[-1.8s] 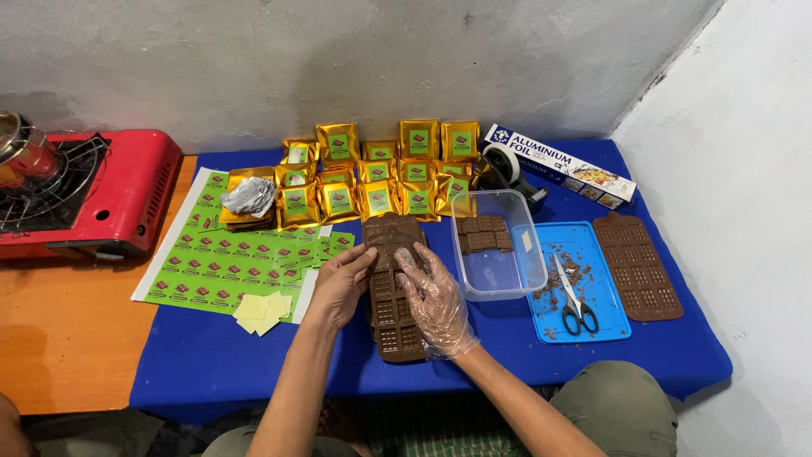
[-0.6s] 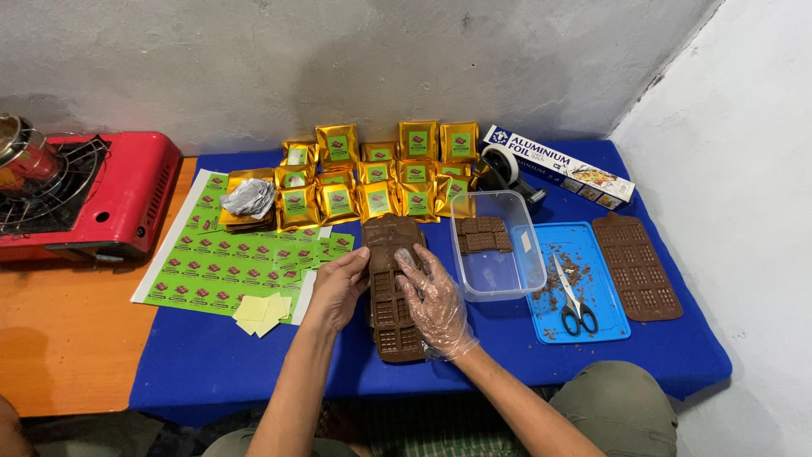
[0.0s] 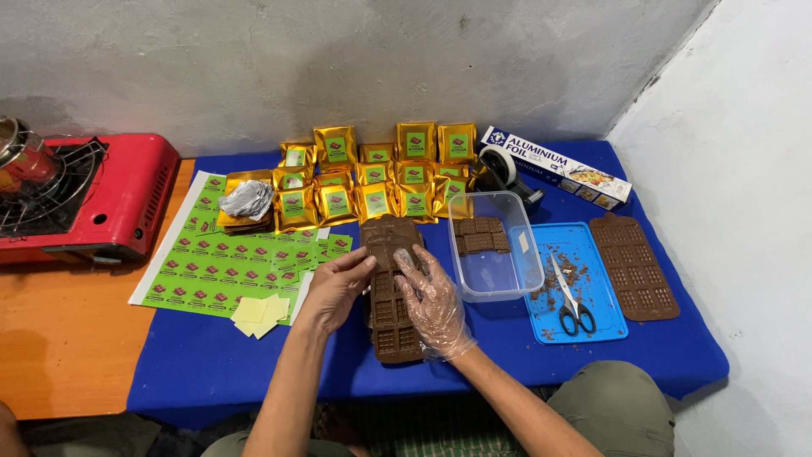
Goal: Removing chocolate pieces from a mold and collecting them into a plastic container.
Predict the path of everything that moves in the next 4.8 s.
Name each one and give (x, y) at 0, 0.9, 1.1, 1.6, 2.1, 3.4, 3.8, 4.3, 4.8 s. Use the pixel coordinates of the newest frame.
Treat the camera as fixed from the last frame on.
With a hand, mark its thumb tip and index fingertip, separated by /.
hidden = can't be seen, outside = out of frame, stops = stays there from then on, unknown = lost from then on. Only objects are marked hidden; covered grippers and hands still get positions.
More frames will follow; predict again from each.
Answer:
brown silicone chocolate mold: (395, 292) (398, 291) (397, 292) (399, 295) (401, 299) (403, 309) stops
left hand: (375, 261)/(371, 250) (382, 273)/(371, 243) (382, 273)/(372, 243) (391, 277)/(382, 253) (394, 278)/(385, 255) (399, 272)/(394, 267) stops
right hand: (400, 275)/(395, 252) (398, 263)/(428, 224) (397, 261)/(428, 222) (393, 243)/(404, 215) (382, 242)/(384, 232) (381, 251)/(381, 232) (381, 250)/(380, 232) (388, 250)/(384, 230) (388, 250)/(384, 231)

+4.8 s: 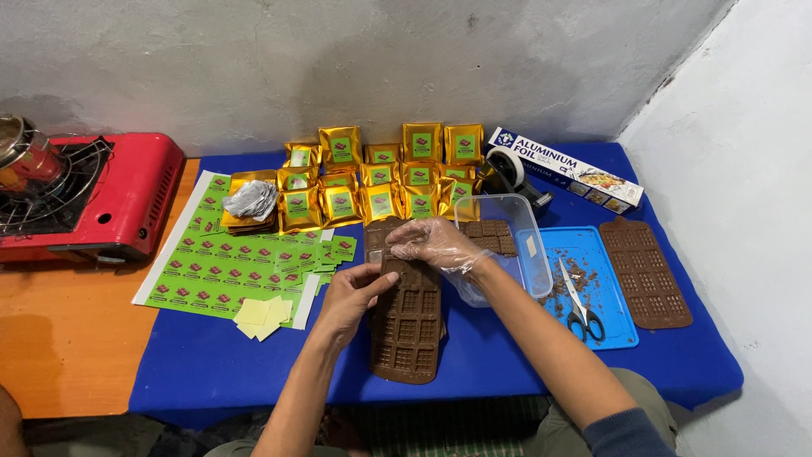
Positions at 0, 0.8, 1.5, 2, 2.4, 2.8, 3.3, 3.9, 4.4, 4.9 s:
left hand: (402, 275)/(399, 270) (399, 276)/(396, 272) (383, 260)/(392, 267) (384, 260)/(390, 266) (384, 261)/(390, 266) (380, 263)/(385, 267) stops
right hand: (393, 253)/(389, 233) (392, 252)/(388, 234) (390, 253)/(388, 236) (389, 251)/(388, 236) (390, 251)/(388, 237) (392, 236)/(390, 225) (387, 258)/(380, 247) (389, 260)/(380, 246) (389, 262)/(380, 247) (385, 269)/(378, 251)

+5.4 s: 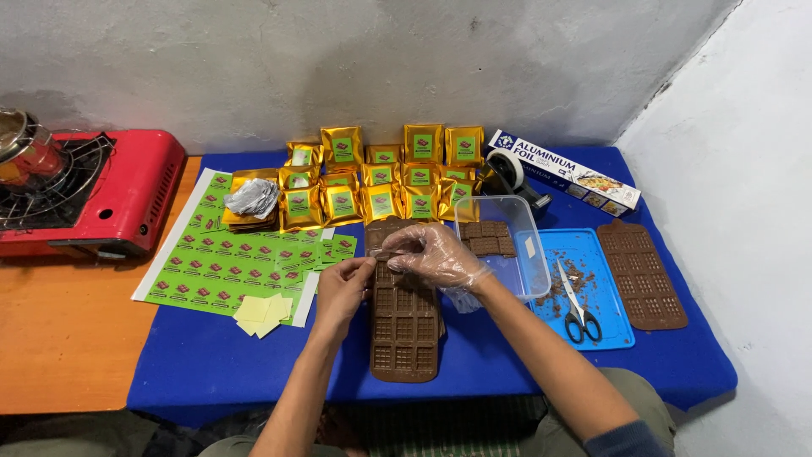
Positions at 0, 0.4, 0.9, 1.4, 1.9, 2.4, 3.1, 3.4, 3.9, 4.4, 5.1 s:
small chocolate piece: (397, 260) (414, 252) (416, 260) (445, 249) (494, 251) (526, 259) (543, 263) (545, 262) (575, 257) stops
left hand: (375, 262)/(378, 262) (368, 258)/(366, 256) (407, 242)/(417, 254) (442, 240)/(439, 233) (505, 247)/(492, 233) (533, 258)/(525, 245) (546, 263)/(538, 249) (549, 264)/(539, 249) (576, 257)/(571, 247) (568, 255)/(563, 245) (570, 256)/(565, 246)
right hand: (389, 263)/(383, 242) (412, 250)/(408, 233) (421, 263)/(415, 253) (464, 251)/(459, 235) (578, 312)/(583, 306) (587, 330)/(585, 315) (582, 329)/(582, 313) (576, 328)/(582, 318) (594, 324)/(578, 313) (587, 322)/(571, 308) (579, 323)/(568, 307)

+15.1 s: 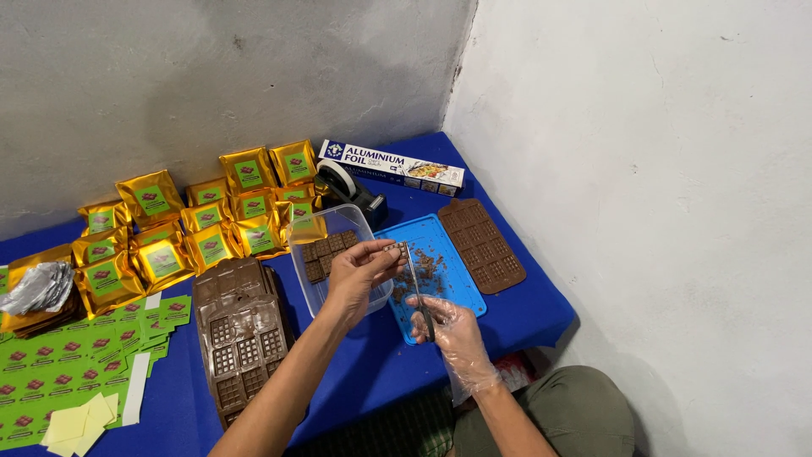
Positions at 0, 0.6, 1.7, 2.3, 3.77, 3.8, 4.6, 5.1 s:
small chocolate piece: (400, 254) (400, 254) (395, 252) (382, 262) (383, 287) (380, 288) (349, 271) (346, 238)
black-handled scissors: (419, 297) (419, 297) (431, 290) (432, 290) hidden hidden hidden (435, 306)
left hand: (396, 253)/(394, 244) (396, 253)/(396, 245) (392, 257)/(388, 242) (369, 252)/(376, 245) (382, 281)/(384, 273) (382, 283)/(383, 275) (184, 299)/(188, 286) (171, 295)/(173, 282)
right hand: (411, 315)/(407, 302) (413, 316)/(406, 300) (442, 311)/(439, 290) (443, 310)/(440, 288) (379, 303)/(386, 276) (378, 302)/(385, 278) (349, 278)/(358, 269) (352, 244)/(351, 238)

